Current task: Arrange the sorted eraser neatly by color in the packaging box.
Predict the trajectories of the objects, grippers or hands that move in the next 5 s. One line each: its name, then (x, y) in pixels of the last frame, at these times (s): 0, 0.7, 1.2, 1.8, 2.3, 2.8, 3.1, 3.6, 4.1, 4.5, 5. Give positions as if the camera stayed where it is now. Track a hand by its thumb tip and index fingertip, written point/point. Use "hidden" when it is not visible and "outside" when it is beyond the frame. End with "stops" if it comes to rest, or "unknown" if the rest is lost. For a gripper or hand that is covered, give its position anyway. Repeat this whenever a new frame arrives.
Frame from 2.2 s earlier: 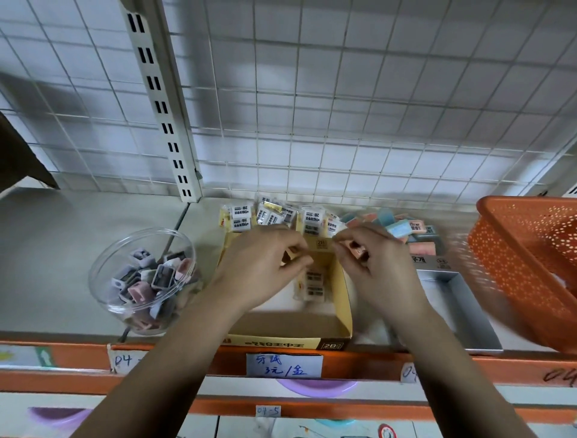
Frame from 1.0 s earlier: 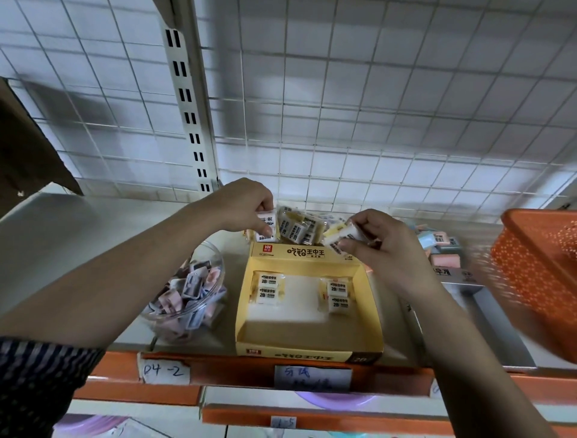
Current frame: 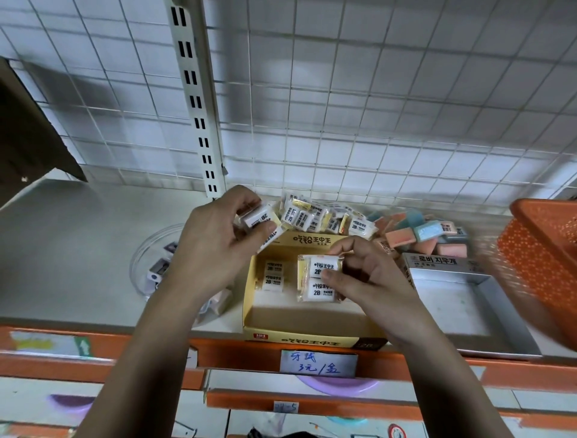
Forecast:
wrapped white 2B eraser pack: (320, 277) (267, 311) (271, 313) stops
wrapped white 2B eraser pack: (261, 223) (235, 217) (264, 212) (340, 298) (353, 321) stops
wrapped white 2B eraser pack: hidden hidden hidden (300, 215) (300, 215) (300, 215) (300, 215) (291, 213) (313, 218) (334, 254) (306, 281)
wrapped white 2B eraser pack: hidden hidden hidden (263, 214) (263, 214) (263, 214) (263, 214) (263, 214) (263, 213) (277, 205) (277, 236)
left hand: (275, 223)/(263, 209) (251, 218)/(240, 203) (278, 224)/(267, 199) (345, 294)/(350, 278) (359, 314)/(361, 301) (345, 257)/(339, 252) (283, 223)/(280, 222) (255, 198)/(251, 196) (266, 221)/(264, 198) (282, 212)/(277, 199) (280, 236)/(276, 220)
right hand: (320, 273)/(327, 257) (268, 309)/(276, 294) (300, 274)/(302, 270) (370, 267)/(364, 262) (373, 266)/(364, 259) (374, 245)/(369, 238) (315, 213)/(314, 206) (297, 220)/(299, 208) (317, 227)/(328, 191) (329, 260)/(332, 237) (305, 277)/(308, 260)

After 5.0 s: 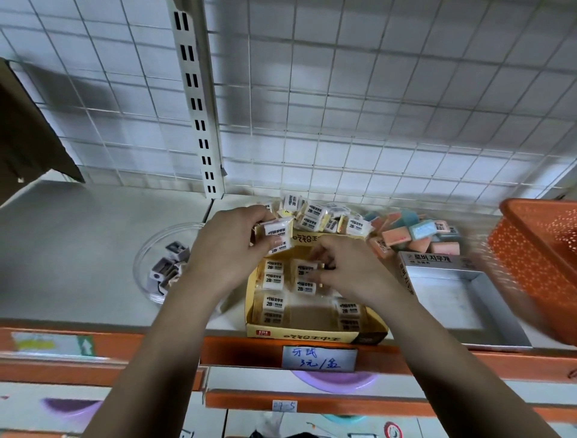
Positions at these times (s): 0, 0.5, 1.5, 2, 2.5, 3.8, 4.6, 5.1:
wrapped white 2B eraser pack: (278, 235) (288, 241) (313, 313) stops
wrapped white 2B eraser pack: (312, 218) (312, 218) (312, 218) (312, 218) (303, 214) (309, 279) (268, 312) (270, 309)
wrapped white 2B eraser pack: hidden hidden (293, 205) (293, 205) (293, 205) (279, 220) (257, 225) (340, 287)
left hand: (281, 235)/(276, 220) (292, 242)/(292, 220) (323, 309)/(321, 299) (324, 247)/(311, 256) (281, 198)/(274, 203) (282, 231)/(287, 210) (258, 217)/(258, 202) (347, 282)/(349, 271)
right hand: (305, 275)/(307, 259) (309, 264)/(313, 251) (366, 256)/(360, 247) (349, 227)/(348, 221) (308, 221)/(306, 202) (311, 284)/(313, 260) (263, 302)/(264, 293) (369, 266)/(362, 257)

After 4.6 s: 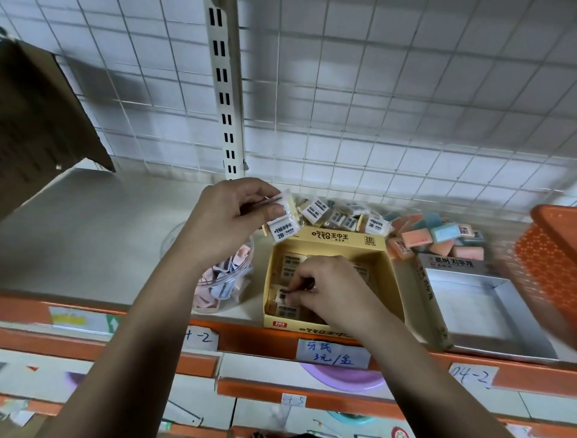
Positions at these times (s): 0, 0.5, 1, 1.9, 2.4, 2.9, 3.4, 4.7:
wrapped white 2B eraser pack: (281, 218) (359, 285) (367, 314) stops
wrapped white 2B eraser pack: (315, 210) (315, 210) (315, 210) (313, 208) (333, 206) (355, 227) (367, 236) (331, 309)
wrapped white 2B eraser pack: hidden hidden (288, 211) (288, 211) (287, 204) (287, 205) (304, 168) (314, 226)
left hand: (283, 210)/(284, 196) (368, 280)/(369, 269) (379, 312)/(367, 299) (290, 197)/(284, 199) (291, 216)/(290, 189) (284, 213)/(284, 199) (315, 181)/(309, 170) (316, 216)/(321, 208)
right hand: (282, 294)/(283, 286) (390, 266)/(383, 257) (390, 266)/(385, 259) (307, 213)/(320, 198) (324, 207)/(337, 204) (350, 232)/(353, 226) (359, 241)/(362, 233) (334, 286)/(329, 275)

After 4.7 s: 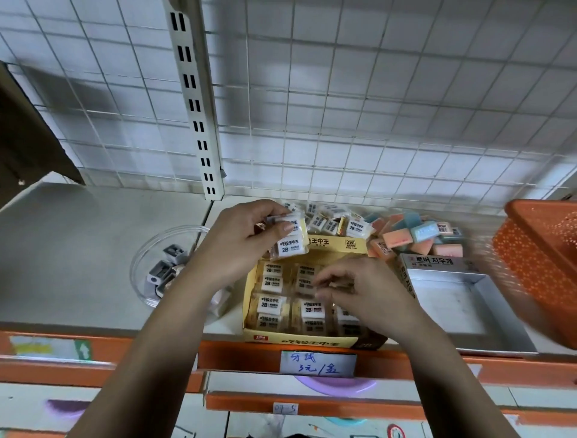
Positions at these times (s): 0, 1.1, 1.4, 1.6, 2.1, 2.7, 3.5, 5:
wrapped white 2B eraser pack: (290, 234) (346, 286) stops
wrapped white 2B eraser pack: (265, 217) (265, 217) (265, 217) (265, 217) (263, 216) (322, 219) (297, 261) hidden
wrapped white 2B eraser pack: hidden hidden hidden hidden hidden (260, 210) (261, 205) (308, 280)
left hand: (291, 224)/(296, 216) (350, 266)/(344, 264) (313, 234)/(313, 230) (259, 210)/(260, 208) (230, 187)/(231, 188) (264, 215)/(261, 194) (270, 206)/(261, 202) (316, 275)/(315, 262)
right hand: (314, 294)/(309, 283) (369, 252)/(364, 248) (305, 215)/(298, 210) (267, 220)/(261, 205) (263, 225)/(259, 204) (321, 226)/(323, 212) (293, 262)/(304, 247) (367, 255)/(362, 253)

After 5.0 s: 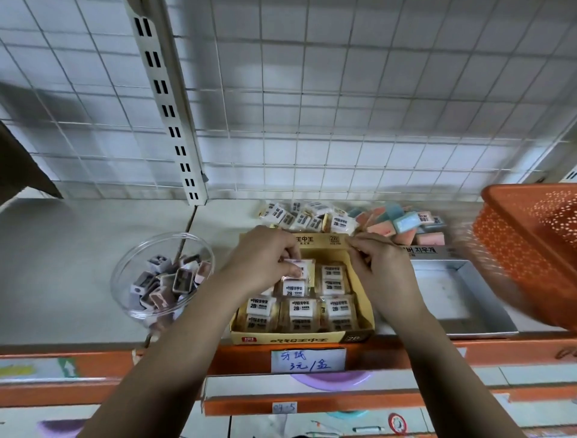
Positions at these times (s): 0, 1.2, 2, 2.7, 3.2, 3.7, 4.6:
wrapped white 2B eraser pack: (343, 225) (337, 221) (379, 229) (293, 273) (255, 314) stops
wrapped white 2B eraser pack: hidden hidden (316, 201) (259, 224) (236, 223) (276, 230) (346, 312)
left hand: (302, 273)/(300, 260) (298, 212)/(293, 214) (329, 213)/(319, 195) (265, 221)/(266, 204) (244, 220)/(245, 201) (286, 231)/(288, 212) (354, 306)/(351, 295)
right hand: (351, 249)/(345, 247) (334, 223)/(334, 213) (379, 231)/(388, 221) (294, 271)/(288, 258) (247, 313)/(247, 300) (316, 250)/(312, 244) (352, 243)/(345, 235)

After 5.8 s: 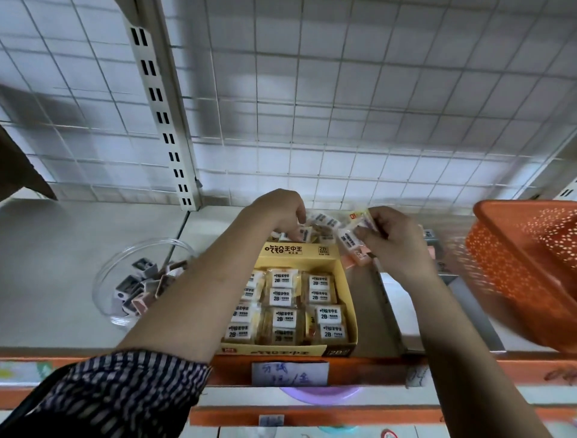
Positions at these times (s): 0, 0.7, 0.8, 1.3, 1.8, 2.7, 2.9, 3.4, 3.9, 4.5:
wrapped white 2B eraser pack: (356, 235) (301, 256) (279, 264) (236, 286) (242, 280) stops
wrapped white 2B eraser pack: (290, 234) (258, 199) (243, 200) (209, 219) (257, 224) (327, 286) (326, 285) stops
wrapped white 2B eraser pack: hidden hidden hidden hidden (326, 223) (326, 223) (326, 223) (311, 223) (298, 223) (334, 230)
left hand: (298, 242)/(303, 223) (274, 208)/(269, 190) (261, 207)/(255, 192) (220, 219)/(205, 206) (264, 219)/(251, 210) (332, 284)/(324, 267) (334, 278)/(327, 259) (278, 226)/(277, 222) (267, 204)/(267, 198) (278, 235)/(281, 220)
right hand: (356, 231)/(359, 227) (302, 262)/(308, 232) (274, 271)/(283, 240) (236, 279)/(246, 270) (288, 259)/(278, 244) (347, 266)/(337, 262) (348, 265)/(339, 260) (290, 234)/(292, 221) (286, 238)/(289, 219) (334, 233)/(334, 210)

